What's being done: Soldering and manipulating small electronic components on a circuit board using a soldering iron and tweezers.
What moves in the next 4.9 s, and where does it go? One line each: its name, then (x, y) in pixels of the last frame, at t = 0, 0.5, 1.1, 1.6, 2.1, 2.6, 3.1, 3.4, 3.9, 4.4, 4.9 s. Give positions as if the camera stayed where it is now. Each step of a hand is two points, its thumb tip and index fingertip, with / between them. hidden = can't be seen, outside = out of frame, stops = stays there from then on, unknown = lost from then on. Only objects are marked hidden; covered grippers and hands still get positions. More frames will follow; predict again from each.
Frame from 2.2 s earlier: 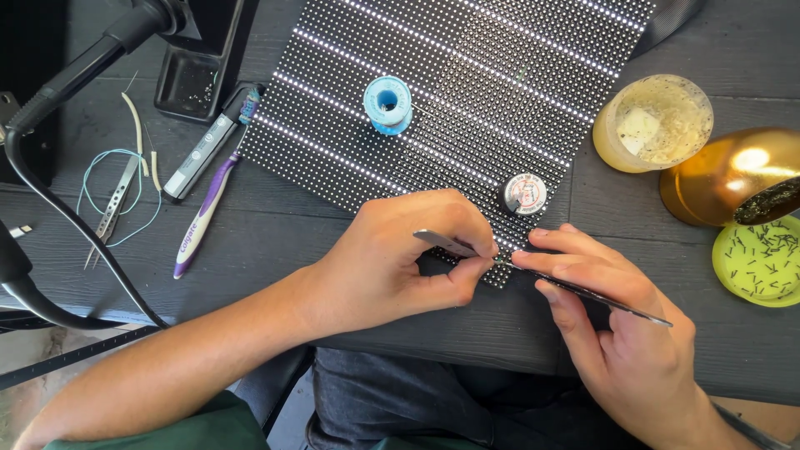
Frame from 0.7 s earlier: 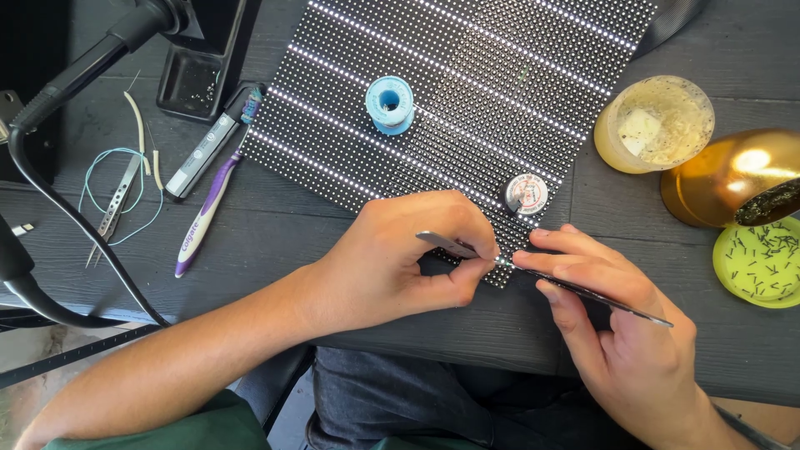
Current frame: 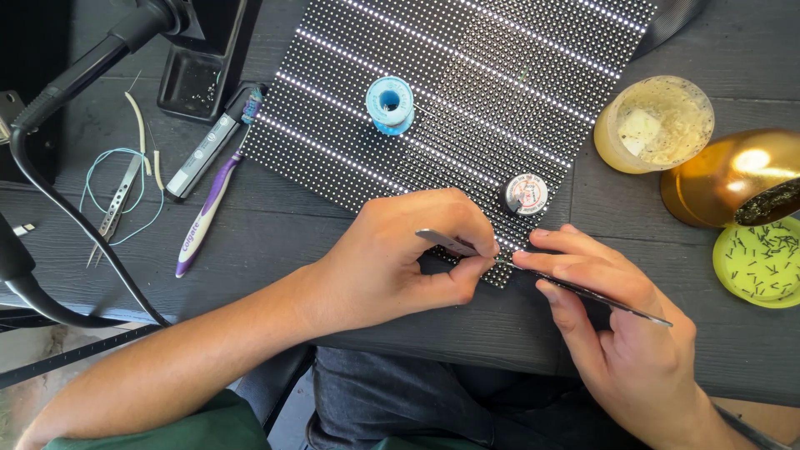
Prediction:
silver curved tweezers with holes: (458, 246) (457, 247) (457, 246) (457, 247) (458, 249) (457, 247) (458, 249) (457, 248) (408, 193) (395, 196) (402, 205)
black tweezers: (590, 294) (590, 294) (590, 294) (590, 294) (590, 294) (590, 295) (589, 295) (590, 296) (591, 296) (602, 314) (561, 324)
left hand: (486, 255)/(486, 258) (481, 255)/(487, 261) (485, 253)/(487, 261) (484, 256)/(486, 264) (485, 258)/(486, 266) (484, 256)/(486, 264) (480, 259)/(486, 265) (484, 256)/(486, 264) (450, 202)/(447, 191) (443, 197)/(424, 181) (457, 210)/(435, 199)
right hand: (551, 291)/(558, 272) (546, 292)/(557, 271) (551, 292)/(557, 271) (548, 290)/(554, 270) (550, 292)/(555, 272) (548, 293)/(559, 272) (551, 290)/(556, 269) (547, 291)/(556, 269) (548, 294)/(562, 276) (574, 311)/(579, 300) (541, 327)/(547, 324)

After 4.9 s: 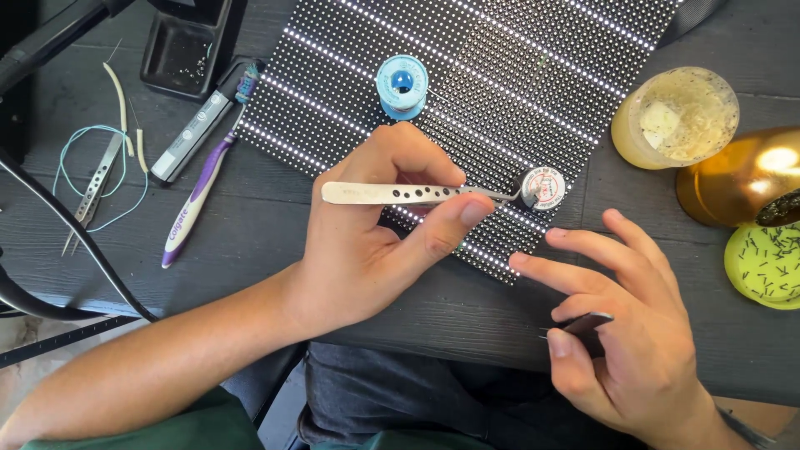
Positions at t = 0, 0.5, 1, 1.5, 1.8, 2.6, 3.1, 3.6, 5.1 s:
silver curved tweezers with holes: (419, 194) (424, 203) (440, 238) (450, 247) (449, 246) (493, 214) (499, 185) (502, 191) (503, 195)
black tweezers: (580, 324) (646, 324) (657, 298) (639, 300) (640, 294) (531, 330) (535, 304) (529, 292) (529, 292)
left hand: (480, 201)/(455, 189) (481, 210)/(460, 195) (482, 242)/(490, 236) (478, 250)/(494, 253) (473, 253)/(488, 252) (516, 239)/(529, 236) (531, 216)/(527, 198) (528, 210)/(523, 199) (534, 205)/(530, 199)
right hand: (558, 327)/(562, 324) (609, 318)/(607, 310) (641, 315)/(631, 290) (628, 304)/(610, 291) (631, 309)/(628, 275) (508, 336)/(517, 304) (534, 305)/(534, 286) (530, 295)/(588, 248) (535, 287)/(568, 211)

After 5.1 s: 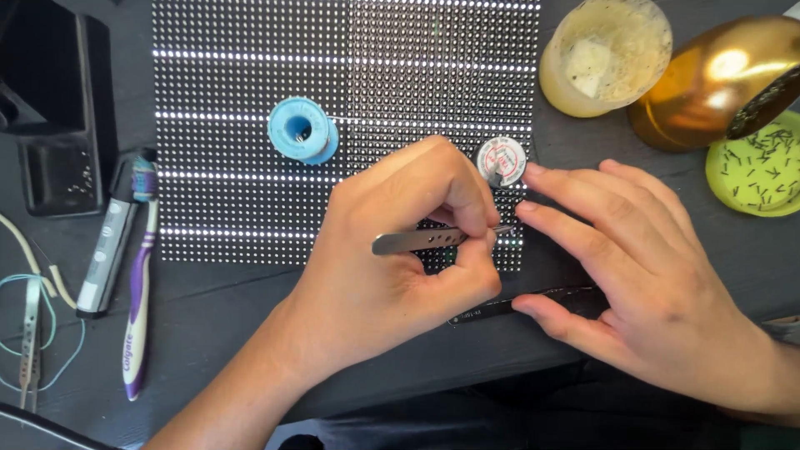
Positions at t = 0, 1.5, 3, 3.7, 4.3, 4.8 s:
silver curved tweezers with holes: (438, 238) (421, 257) (428, 253) stops
left hand: (479, 232)/(466, 239) (439, 253)/(417, 258) (460, 241)/(440, 261) stops

